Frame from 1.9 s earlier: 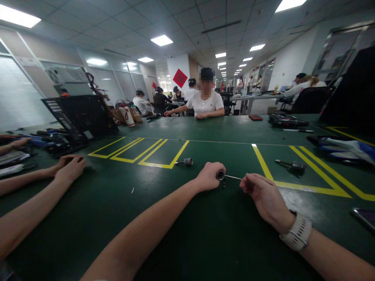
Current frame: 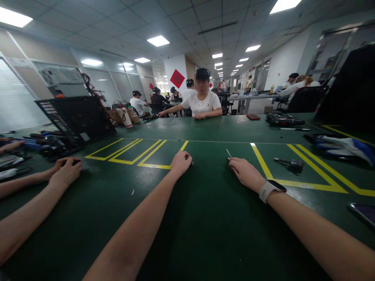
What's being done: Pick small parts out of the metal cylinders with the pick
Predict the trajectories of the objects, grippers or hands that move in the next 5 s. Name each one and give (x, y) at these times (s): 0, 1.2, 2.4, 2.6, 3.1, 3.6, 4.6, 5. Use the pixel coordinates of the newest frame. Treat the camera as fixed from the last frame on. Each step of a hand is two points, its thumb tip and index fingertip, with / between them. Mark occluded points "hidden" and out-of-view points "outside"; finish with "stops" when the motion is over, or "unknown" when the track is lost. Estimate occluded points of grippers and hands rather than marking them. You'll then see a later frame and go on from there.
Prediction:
purple-handled pick: (230, 157) (265, 155) (237, 182) (238, 183) (237, 188) (232, 184) stops
metal cylinder with stem: (190, 162) (194, 162) (214, 192) (212, 180) (214, 174) stops
left hand: (189, 157)/(189, 159) (197, 163)/(194, 163) (225, 201)/(222, 192) (222, 187)/(218, 181) (223, 178)/(217, 177) (223, 178)/(217, 178) (220, 177)/(217, 178) (223, 179)/(217, 177)
right hand: (232, 167)/(227, 170) (262, 163)/(257, 162) (247, 172)/(235, 181) (244, 177)/(236, 181) (230, 186)/(227, 189) (235, 182)/(230, 186) (231, 186)/(227, 191) (232, 183)/(227, 189)

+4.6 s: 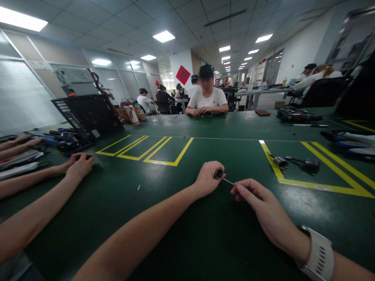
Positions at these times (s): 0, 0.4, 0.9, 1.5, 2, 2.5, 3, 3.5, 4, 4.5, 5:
purple-handled pick: (238, 187) (236, 185) (237, 185) (237, 183) (240, 185) (240, 187) (246, 184) (242, 187) (250, 183) (242, 189) (237, 183)
left hand: (226, 175)/(222, 176) (229, 177)/(222, 175) (225, 176)/(222, 176) (226, 176)/(221, 175) (217, 173)/(220, 174) (219, 173)/(219, 172) (222, 175)/(220, 168) (220, 180)/(222, 173) (221, 181)/(223, 172) (219, 178)/(222, 177) (220, 178)/(222, 179)
right hand: (237, 185)/(233, 190) (238, 182)/(233, 187) (239, 183)/(234, 187) (241, 180)/(235, 185) (242, 180)/(240, 186) (239, 183)/(238, 190) (247, 180)/(246, 187) (241, 182)/(240, 190) (252, 178)/(251, 184) (234, 188)/(233, 194) (241, 178)/(237, 182)

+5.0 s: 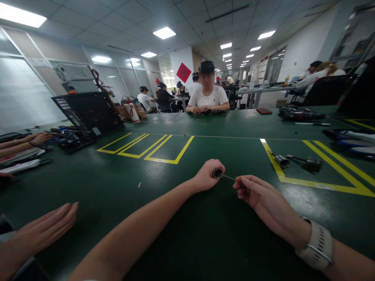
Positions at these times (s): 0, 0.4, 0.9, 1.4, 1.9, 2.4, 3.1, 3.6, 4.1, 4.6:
purple-handled pick: (238, 181) (238, 185) (238, 181) (239, 182) (241, 180) (243, 182) (247, 180) (238, 191) (238, 183) (240, 190)
left hand: (221, 176)/(222, 176) (218, 176)/(222, 177) (219, 175)/(221, 176) (218, 175)/(221, 177) (218, 175)/(221, 175) (221, 178)/(223, 175) (218, 174)/(220, 168) (218, 177)/(222, 177) stops
right hand: (242, 176)/(237, 180) (236, 184)/(233, 190) (241, 178)/(236, 182) (242, 178)/(240, 181) (245, 176)/(242, 179) (243, 178)/(242, 183) (250, 177)/(247, 182) (233, 195)/(225, 194) (237, 182)/(233, 188) (235, 189)/(230, 192)

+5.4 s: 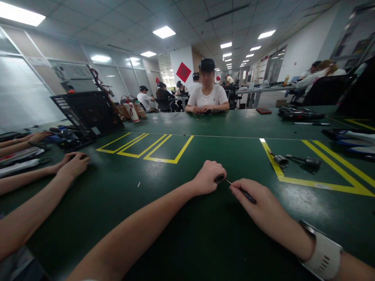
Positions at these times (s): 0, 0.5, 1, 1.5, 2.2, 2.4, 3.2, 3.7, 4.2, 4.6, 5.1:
purple-handled pick: (240, 190) (239, 181) (239, 181) (238, 182) (241, 181) (241, 182) (259, 167) (278, 157) stops
metal cylinder with stem: (281, 160) (281, 160) (281, 160) (281, 160) (281, 160) (281, 160) (281, 160) (275, 158) (270, 156) stops
metal cylinder with stem: (220, 179) (218, 176) (219, 178) (218, 176) (217, 173) (216, 171) (219, 175) stops
left hand: (217, 180)/(222, 180) (217, 178)/(222, 179) (216, 179)/(222, 180) (215, 178)/(221, 178) (214, 175)/(219, 174) (215, 175)/(220, 172) (222, 181)/(225, 177) (223, 182)/(226, 177) (222, 182)/(226, 177) (222, 182)/(226, 176) (226, 182)/(225, 177)
right hand: (234, 188)/(230, 192) (242, 176)/(237, 179) (240, 178)/(236, 183) (241, 177)/(236, 181) (242, 175)/(240, 179) (242, 177)/(240, 181) (259, 163)/(258, 166) (270, 160)/(270, 153) (278, 164)/(272, 158) (277, 167)/(271, 160) (277, 168)/(271, 160)

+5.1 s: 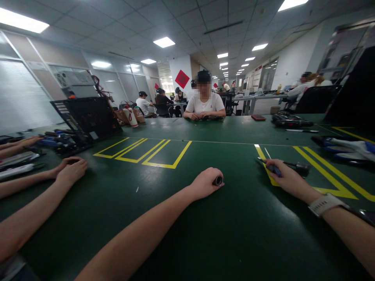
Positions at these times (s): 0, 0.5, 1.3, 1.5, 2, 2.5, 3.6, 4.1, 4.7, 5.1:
purple-handled pick: (272, 164) (274, 162) (280, 161) (281, 183) (265, 217) (264, 210) (259, 206) (265, 192) (263, 223) (264, 225)
metal cylinder with stem: (262, 161) (267, 161) (273, 168) stops
metal cylinder with stem: (218, 181) (220, 186) (257, 273) (235, 234) (210, 197) (213, 201) (226, 213) (222, 200) (219, 205) (220, 207)
left hand: (223, 187)/(222, 181) (228, 195)/(225, 187) outside/(259, 258) (258, 258)/(239, 228) (219, 206)/(219, 189) (219, 206)/(223, 193) (235, 230)/(236, 206) (225, 211)/(224, 193) (227, 204)/(222, 197) (225, 208)/(221, 199)
right hand: (270, 173)/(265, 166) (270, 170)/(264, 166) (273, 157)/(271, 157) (265, 169)/(269, 190) (249, 226)/(261, 240) (245, 219)/(253, 232) (243, 207)/(254, 220) (254, 186)/(256, 200) (247, 222)/(252, 240) (247, 224)/(254, 243)

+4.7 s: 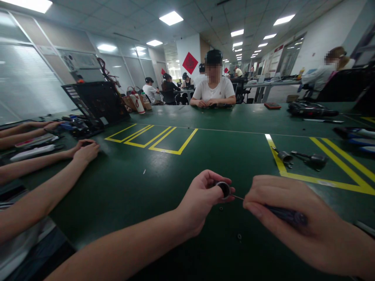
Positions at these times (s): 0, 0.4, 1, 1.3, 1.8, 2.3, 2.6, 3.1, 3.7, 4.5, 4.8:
purple-handled pick: (270, 209) (270, 211) (270, 215) (269, 213) (271, 209) (270, 212) (272, 212) (282, 207) (273, 210) (281, 211) (272, 213)
metal cylinder with stem: (222, 190) (223, 191) (224, 195) (224, 195) (224, 194) (225, 195) (226, 196) (225, 194) (226, 196) (221, 188) (222, 189)
left hand: (230, 189)/(226, 182) (228, 192)/(225, 183) (228, 197)/(225, 185) (228, 198)/(225, 186) (228, 195)/(228, 187) (231, 196)/(230, 187) (232, 198)/(230, 188) (230, 197)/(229, 186) (232, 199)/(231, 187) (224, 192)/(225, 180) (223, 193)/(225, 181)
right hand: (252, 206)/(256, 224) (252, 208)/(257, 227) (252, 210)/(258, 231) (250, 207)/(261, 230) (249, 204)/(263, 227) (248, 204)/(261, 226) (251, 205)/(267, 230) (257, 200)/(270, 225) (251, 205)/(259, 225) (259, 220)/(262, 226) (249, 220)/(257, 237)

